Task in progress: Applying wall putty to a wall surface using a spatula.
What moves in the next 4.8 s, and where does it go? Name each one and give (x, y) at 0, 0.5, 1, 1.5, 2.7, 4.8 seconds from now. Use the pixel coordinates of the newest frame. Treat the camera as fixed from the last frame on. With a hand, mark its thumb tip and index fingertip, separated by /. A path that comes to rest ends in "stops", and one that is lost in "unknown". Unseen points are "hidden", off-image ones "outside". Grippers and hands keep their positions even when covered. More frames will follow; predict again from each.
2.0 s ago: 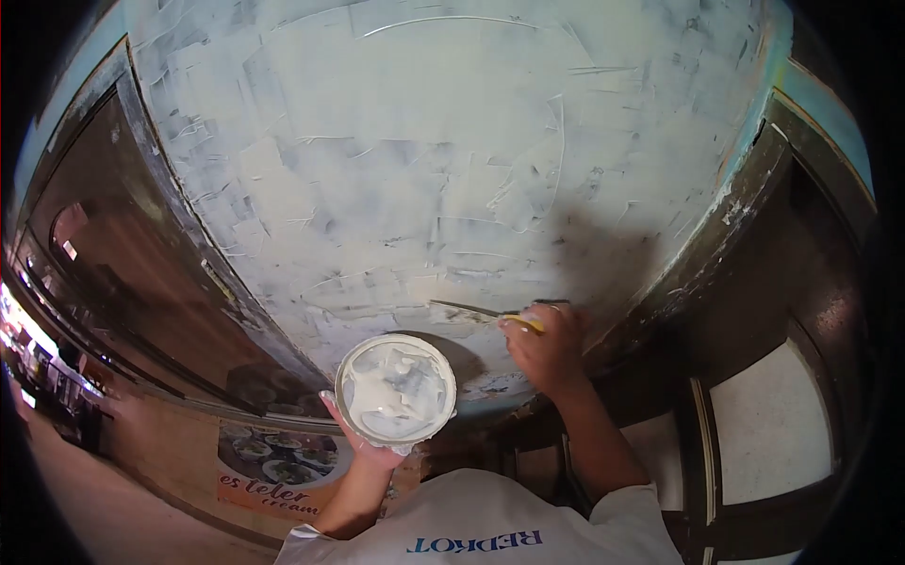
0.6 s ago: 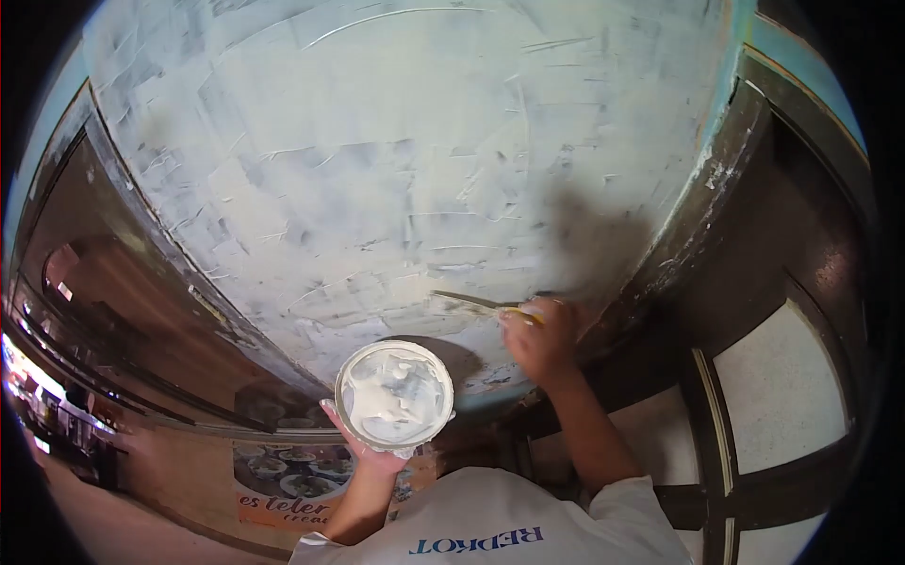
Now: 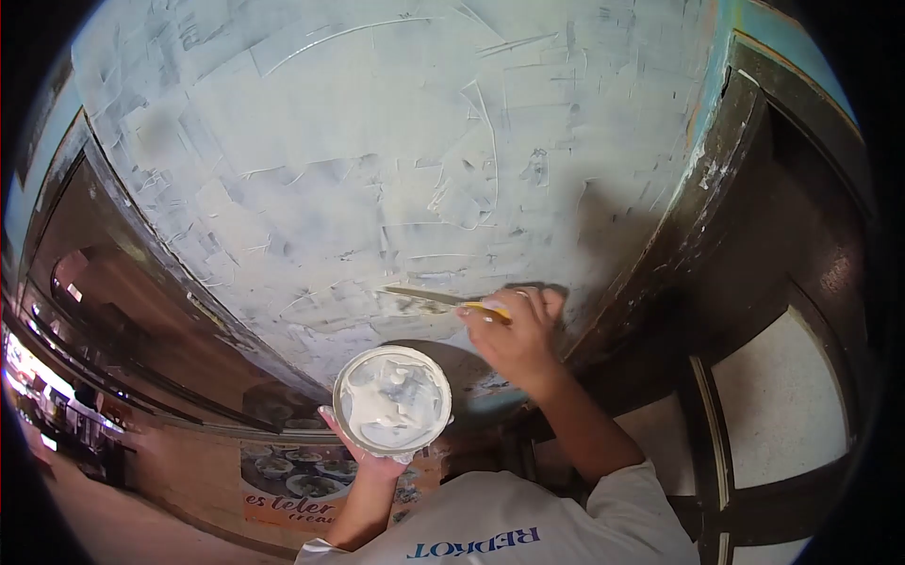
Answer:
round tub of white putty: (392, 400) (402, 399) (425, 401) (423, 407) (427, 402) (407, 420)
putty spatula with yellow handle: (458, 302) (571, 306) (499, 373) (482, 376) (509, 366) (434, 417)
left hand: (321, 413)/(370, 369) (328, 417)/(371, 370) (346, 419)/(400, 369) (344, 426)/(397, 376) (362, 412)/(402, 378) (339, 463)/(354, 401)
right hand: (477, 323)/(466, 317) (581, 325)/(584, 314) (524, 379)/(515, 364) (511, 385)/(500, 364) (513, 382)/(516, 368) (460, 432)/(453, 414)

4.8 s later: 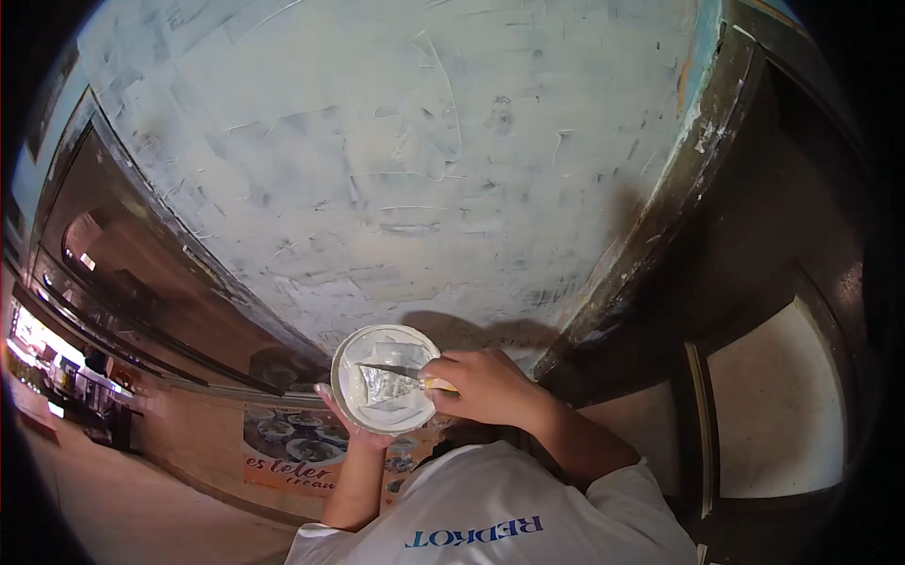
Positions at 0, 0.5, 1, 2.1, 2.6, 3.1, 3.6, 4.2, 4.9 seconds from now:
round tub of white putty: (387, 380) (356, 380) (341, 376) (321, 361) (325, 353) (326, 346) (295, 336) (297, 336) (303, 339)
putty spatula with yellow handle: (410, 377) (398, 373) (391, 359) (356, 344) (368, 340) (365, 333) (240, 240) (231, 174) (215, 189)
left hand: (316, 418)/(338, 357) (295, 396)/(328, 361) (287, 391)/(317, 353) (264, 382)/(298, 340) (260, 377)/(297, 331) (260, 369)/(301, 323) (235, 367)/(268, 314) (237, 364)/(271, 313) (244, 370)/(278, 319)
right hand: (434, 395)/(430, 376) (417, 385)/(413, 369) (404, 360)/(404, 353) (379, 357)/(373, 339) (388, 353)/(386, 334) (391, 347)/(378, 321) (288, 254)/(254, 245) (275, 174)/(245, 178) (254, 191)/(229, 194)

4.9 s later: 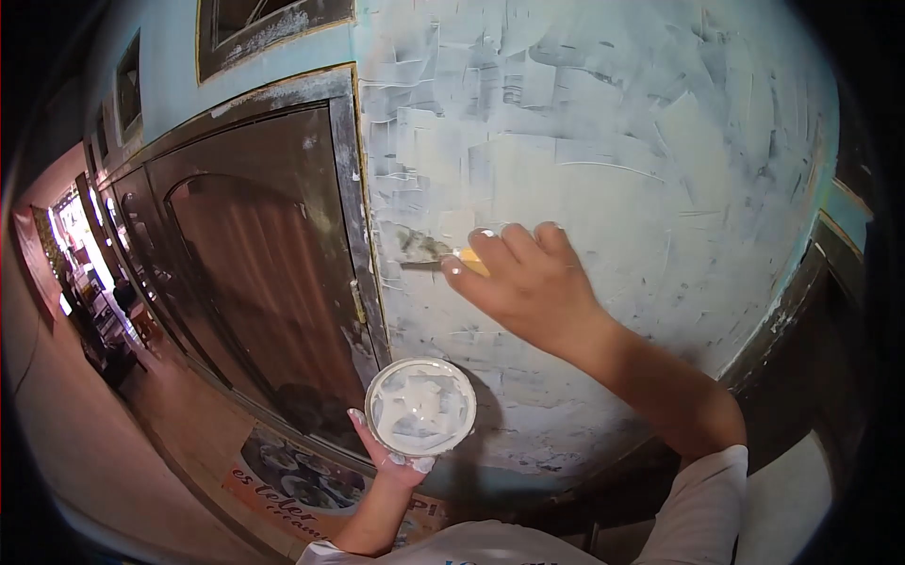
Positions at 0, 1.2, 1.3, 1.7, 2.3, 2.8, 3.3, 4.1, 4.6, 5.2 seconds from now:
round tub of white putty: (420, 407) (439, 409) (451, 411) (465, 426) (522, 454) (522, 444) (521, 449) (516, 463) (514, 471) (507, 472)
putty spatula with yellow handle: (441, 253) (674, 293) (686, 301) (708, 367) (569, 477) (589, 460) (581, 461) (573, 478) (589, 447) (587, 446)
left hand: (346, 413)/(399, 379) (369, 404)/(413, 373) (365, 416)/(420, 381) (396, 416)/(450, 390) (465, 449)/(503, 423) (454, 424)/(510, 412) (457, 428)/(509, 418) (459, 440)/(507, 434) (457, 447)/(506, 443) (455, 454)/(495, 443)
right hand: (481, 275)/(458, 266) (695, 324)/(688, 308) (701, 332)/(695, 314) (695, 398)/(708, 378) (583, 497)/(582, 473) (602, 483)/(603, 464) (596, 468)/(585, 465) (566, 491)/(582, 480) (586, 458)/(580, 460) (581, 459)/(576, 458)

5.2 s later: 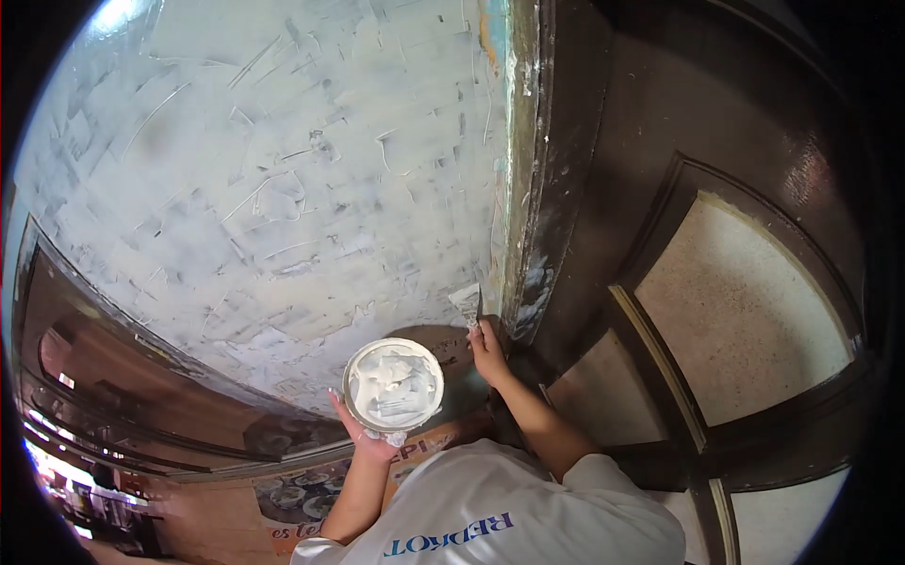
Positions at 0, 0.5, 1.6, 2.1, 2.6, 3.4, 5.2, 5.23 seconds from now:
round tub of white putty: (393, 386) (394, 386) (393, 378) (404, 381) (407, 390) (412, 387) (403, 386) (402, 387)
putty spatula with yellow handle: (471, 315) (470, 320) (489, 344) (483, 311) (474, 277) (470, 295) (455, 241) (454, 239)
left hand: (332, 398)/(366, 366) (327, 397)/(365, 366) (330, 383)/(372, 355) (345, 383)/(387, 360) (351, 391)/(393, 368) (353, 389)/(397, 365) (343, 383)/(388, 360) (342, 383)/(387, 360)
right hand: (472, 330)/(470, 332) (473, 335)/(471, 333) (503, 357)/(506, 342) (498, 312)/(496, 292) (484, 278)/(481, 255) (477, 290)/(469, 265) (477, 257)/(467, 225) (479, 254)/(468, 219)

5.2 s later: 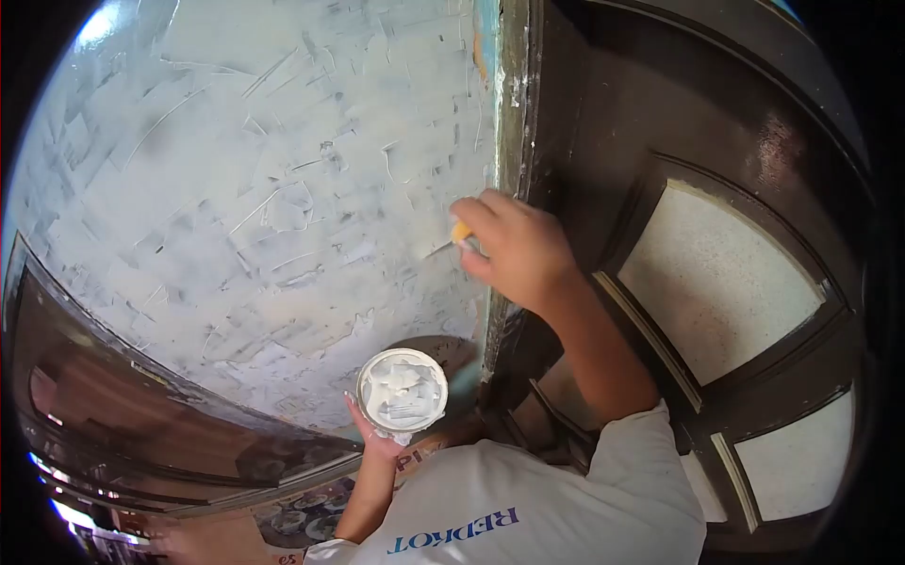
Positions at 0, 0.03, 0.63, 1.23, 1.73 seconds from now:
round tub of white putty: (403, 391) (402, 392) (386, 390) (371, 386) (366, 385)
putty spatula with yellow handle: (452, 242) (452, 239) (461, 344) (451, 333) (454, 327)
left hand: (343, 395)/(384, 367) (342, 395)/(383, 368) (318, 401)/(365, 363) (305, 405)/(345, 363) (299, 407)/(333, 363)
right hand: (473, 255)/(463, 226) (477, 251)/(466, 220) (493, 354)/(495, 337) (471, 345)/(466, 325) (478, 339)/(471, 321)

